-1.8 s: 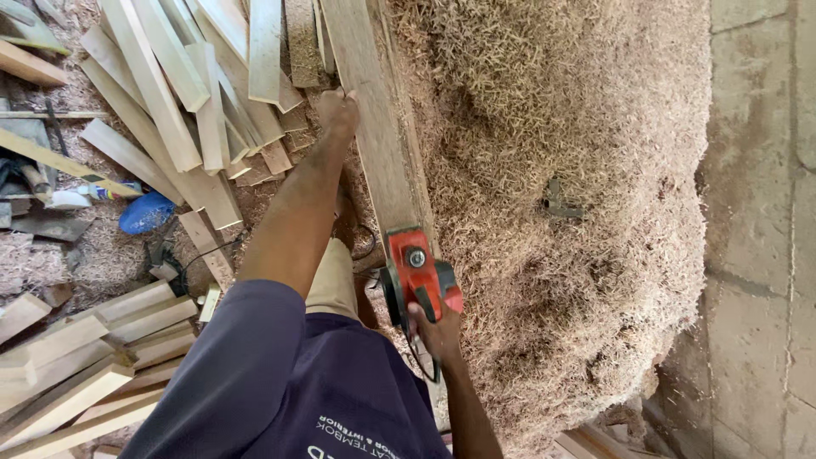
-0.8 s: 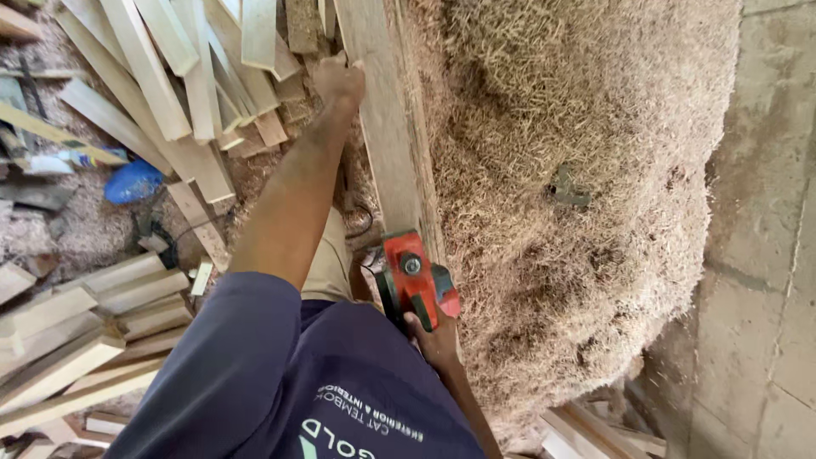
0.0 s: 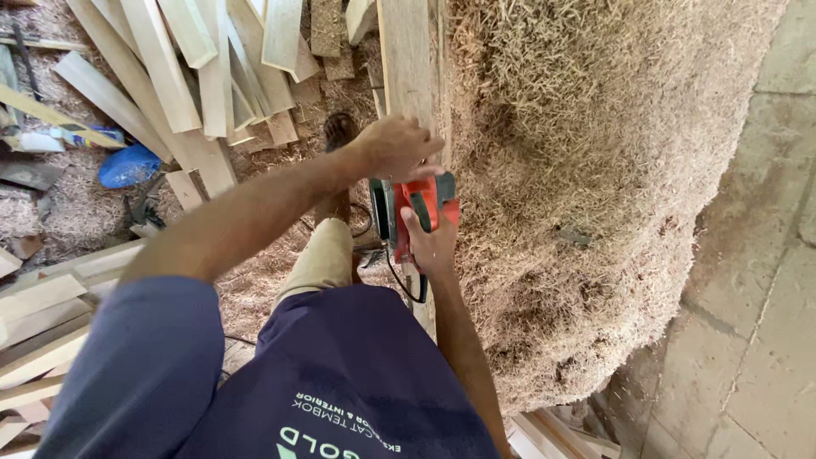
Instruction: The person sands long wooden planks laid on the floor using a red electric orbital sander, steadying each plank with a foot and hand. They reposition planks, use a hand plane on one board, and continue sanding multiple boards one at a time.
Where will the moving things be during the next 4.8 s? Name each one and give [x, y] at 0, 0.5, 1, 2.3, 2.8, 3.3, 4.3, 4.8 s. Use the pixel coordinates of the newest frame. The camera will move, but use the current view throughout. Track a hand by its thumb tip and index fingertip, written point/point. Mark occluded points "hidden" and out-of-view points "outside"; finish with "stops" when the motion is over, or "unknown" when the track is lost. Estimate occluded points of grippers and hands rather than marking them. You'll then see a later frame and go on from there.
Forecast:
red electric planer: [416, 208] [404, 105] outside outside [530, 420] outside outside outside
pale wooden plank: [408, 102] [408, 102] [408, 102] [408, 102] [408, 102] [430, 186] [396, 255] [302, 263]
left hand: [438, 171]/[426, 142] [424, 106]/[404, 89] [282, 161]/[276, 161] [297, 147]/[293, 127] [355, 193]/[352, 184] [403, 218]/[400, 213] [345, 259]/[334, 246] [184, 291]/[177, 277]
right hand: [406, 211]/[411, 221] [404, 161]/[410, 169] [419, 47]/[421, 64] [449, 42]/[425, 53] [440, 281]/[425, 275] [442, 336]/[430, 332] [439, 300]/[462, 287] [377, 165]/[387, 134]

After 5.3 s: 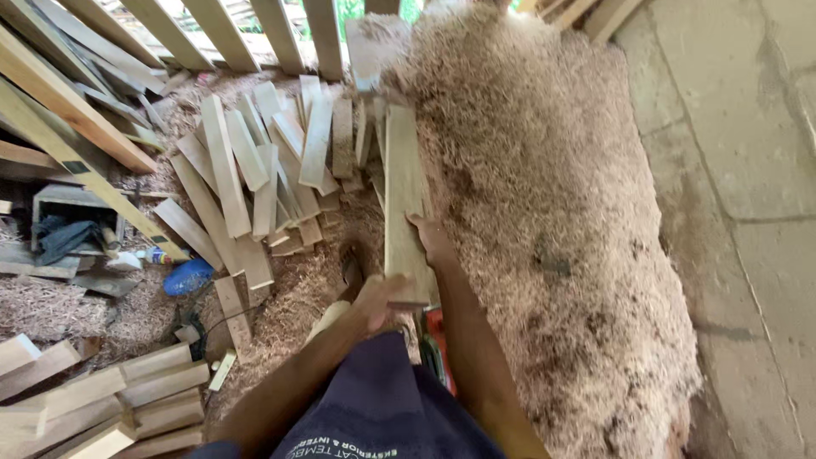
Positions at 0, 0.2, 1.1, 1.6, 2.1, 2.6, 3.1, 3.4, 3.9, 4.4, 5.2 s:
red electric planer: [436, 342] [436, 342] [460, 357] [454, 344] [450, 341] [437, 286] [421, 144] [415, 76] [433, 304] [409, 150] [421, 255]
pale wooden plank: [404, 204] [407, 194] [394, 216] [402, 194] [402, 206] [399, 202] [393, 170] [399, 206] [398, 191] [395, 175] [400, 190]
left hand: [400, 262]/[413, 269] [401, 240]/[407, 242] [384, 282]/[374, 282] [409, 270]/[401, 269] [389, 202]/[378, 195] [384, 189]/[378, 191] [370, 194]/[369, 187] [362, 148]/[362, 148] [377, 154]/[371, 149] stops
right hand: [409, 208]/[401, 217] [446, 229]/[433, 236] [450, 370]/[453, 361] [451, 380]/[455, 376] [444, 387]/[450, 384] [424, 335]/[427, 333] [402, 214]/[408, 224] [390, 156]/[396, 168] [425, 362]/[435, 345] [405, 228]/[412, 227] [415, 313]/[424, 310]

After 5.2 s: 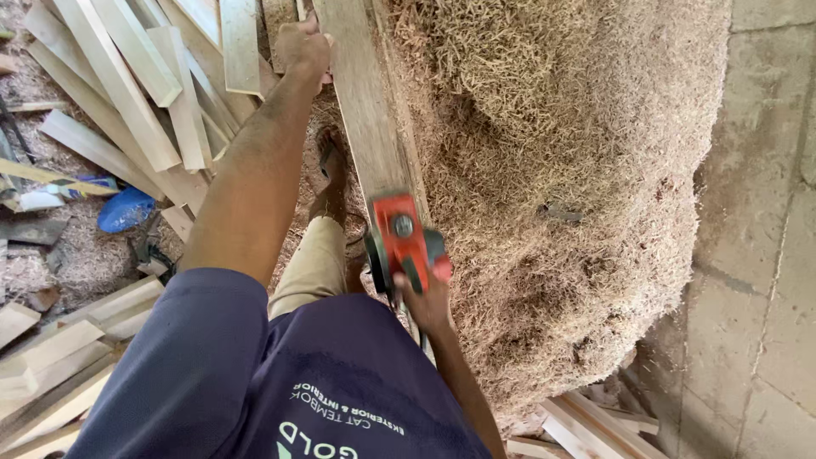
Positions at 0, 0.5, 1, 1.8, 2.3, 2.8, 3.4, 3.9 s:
red electric planer: [403, 249] [383, 174] [394, 250] [377, 105] [423, 279] [429, 306] [428, 295] [427, 288]
pale wooden plank: [370, 112] [363, 100] [370, 103] [369, 115] [369, 115] [369, 141] [344, 105] [311, 90]
left hand: [329, 35]/[323, 19] [331, 29]/[323, 1] [331, 30]/[319, 13] [267, 207]/[273, 210] [345, 198]/[347, 198] [379, 208]/[372, 204] [341, 116]/[362, 103] [298, 94]/[325, 80]
right hand: [397, 278]/[406, 261] [375, 198]/[382, 185] [386, 281]/[396, 266] [374, 107]/[385, 109] [419, 297]/[425, 284] [426, 327]/[431, 315] [425, 312]/[427, 304] [423, 306]/[426, 301]

